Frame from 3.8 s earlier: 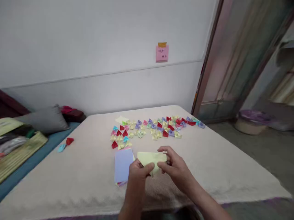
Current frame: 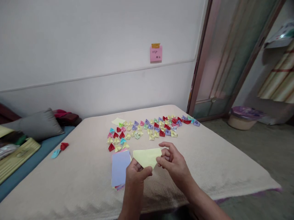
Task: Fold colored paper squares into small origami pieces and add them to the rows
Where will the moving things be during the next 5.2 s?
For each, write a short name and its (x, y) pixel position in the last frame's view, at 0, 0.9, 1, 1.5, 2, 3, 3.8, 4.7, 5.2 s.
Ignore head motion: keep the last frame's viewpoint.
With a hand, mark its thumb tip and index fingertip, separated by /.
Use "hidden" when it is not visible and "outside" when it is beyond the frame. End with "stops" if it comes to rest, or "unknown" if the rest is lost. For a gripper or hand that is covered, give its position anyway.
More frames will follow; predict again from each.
pale yellow folded origami paper: (148, 158) (151, 162) (151, 164) (153, 164) (153, 163) (152, 162) (152, 160) (154, 165) (153, 164)
left hand: (153, 167)/(148, 156) (146, 161)/(140, 152) (144, 162)/(137, 149) (144, 164)/(140, 164) (144, 161)/(141, 157) (141, 166)/(145, 166) (146, 162)/(143, 159) (151, 165)/(153, 169) (143, 161)/(145, 166)
right hand: (158, 157)/(160, 146) (158, 158)/(159, 157) (158, 159)/(159, 158) (160, 162)/(159, 160) (160, 157)/(159, 154) (163, 160)/(161, 162) (159, 158)/(159, 156) (155, 164)/(156, 167) (159, 158)/(160, 162)

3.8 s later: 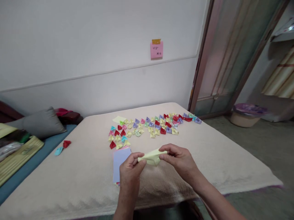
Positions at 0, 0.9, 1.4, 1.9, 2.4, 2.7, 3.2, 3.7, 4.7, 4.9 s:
pale yellow folded origami paper: (153, 157) (154, 162) (154, 161) (149, 162) (148, 161) (152, 163) (155, 162) (151, 165) (148, 164) (147, 164)
left hand: (147, 158)/(144, 156) (152, 162)/(153, 166) (144, 158)/(145, 163) (137, 153)/(137, 159) (147, 159)/(141, 150) (150, 160)/(148, 152) (144, 158)/(143, 156) (141, 159)/(142, 156) (142, 158)/(140, 158) (145, 157)/(142, 157)
right hand: (160, 155)/(160, 153) (156, 160)/(157, 164) (160, 155)/(161, 159) (159, 158)/(157, 157) (160, 153)/(156, 151) (156, 161)/(155, 163) (156, 156)/(155, 153) (155, 160)/(151, 158) (154, 160)/(149, 158) (153, 161)/(148, 160)

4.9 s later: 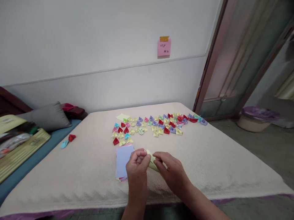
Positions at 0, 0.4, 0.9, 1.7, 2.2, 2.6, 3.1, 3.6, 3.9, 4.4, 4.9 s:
pale yellow folded origami paper: (152, 162) (152, 163) (151, 165) (153, 169) (153, 169) (153, 170) (154, 169) (157, 163) (155, 164) (155, 165) (152, 167)
left hand: (149, 154)/(146, 155) (149, 155)/(148, 154) (146, 154)/(147, 157) (150, 153)/(141, 145) (152, 156)/(143, 145) (146, 152)/(140, 145) (149, 155)/(145, 149) (143, 153)/(142, 151) (147, 156)/(147, 155) (150, 155)/(148, 154) (149, 156)/(149, 158)
right hand: (157, 159)/(152, 158) (157, 159)/(153, 160) (156, 162)/(151, 160) (156, 164)/(155, 161) (155, 163)/(155, 161) (156, 167)/(155, 161) (157, 164)/(152, 164) (158, 158)/(158, 157) (157, 160)/(155, 160) (157, 159)/(154, 159) (155, 162)/(153, 165)

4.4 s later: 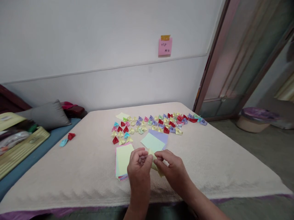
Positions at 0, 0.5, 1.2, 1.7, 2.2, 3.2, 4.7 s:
pale yellow folded origami paper: (154, 164) (152, 166) (152, 169) (150, 168) (157, 167) (154, 168) (154, 169)
left hand: (150, 155)/(148, 154) (149, 155)/(149, 157) (150, 153)/(149, 159) (148, 153)/(147, 164) (148, 151)/(150, 155) (150, 154)/(148, 155) (148, 153)/(149, 162)
right hand: (157, 158)/(154, 158) (155, 161)/(153, 164) (154, 164)/(154, 159) (154, 166)/(152, 165) (158, 162)/(158, 158) (155, 164)/(156, 159) (155, 166)/(155, 162)

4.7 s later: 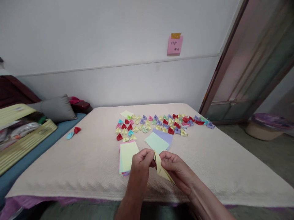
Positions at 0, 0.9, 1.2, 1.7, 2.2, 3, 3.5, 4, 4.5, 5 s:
pale yellow folded origami paper: (160, 167) (159, 167) (160, 159) (161, 167) (160, 168) (160, 168) (160, 165) (156, 157) (154, 154) (151, 155)
left hand: (154, 151)/(155, 161) (156, 153)/(154, 162) (156, 152)/(158, 164) (155, 151)/(156, 152) (156, 155)/(155, 155) (155, 153)/(155, 160) (154, 153)/(152, 157) (145, 148)/(144, 150) (144, 146)/(145, 145) (143, 149)/(143, 144)
right hand: (161, 165)/(161, 161) (164, 162)/(160, 160) (165, 157)/(165, 160) (163, 163)/(164, 165) (161, 164)/(161, 166) (161, 165)/(163, 166) (162, 162)/(164, 164) (168, 157)/(168, 154) (167, 157)/(162, 158) (165, 162)/(158, 163)

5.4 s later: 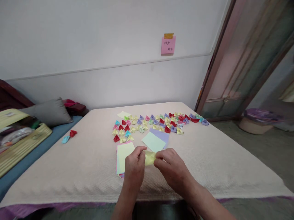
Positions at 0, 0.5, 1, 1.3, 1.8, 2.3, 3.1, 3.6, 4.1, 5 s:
pale yellow folded origami paper: (150, 158) (157, 163) (159, 161) (157, 155) (157, 155) (156, 154) (157, 155) (155, 156) (158, 152) (155, 156)
left hand: (145, 151)/(148, 149) (158, 166)/(157, 146) (157, 162)/(151, 143) (155, 157)/(152, 146) (154, 156)/(155, 154) (154, 158)/(152, 158) (154, 156)/(151, 154) (148, 150)/(146, 149) (153, 156)/(157, 158) (154, 155)/(154, 155)
right hand: (158, 162)/(158, 168) (161, 157)/(160, 159) (160, 153)/(164, 158) (162, 156)/(161, 148) (162, 155)/(160, 154) (163, 157)/(162, 157) (158, 155)/(162, 162) (159, 156)/(157, 156) (164, 147)/(160, 146) (160, 155)/(160, 153)

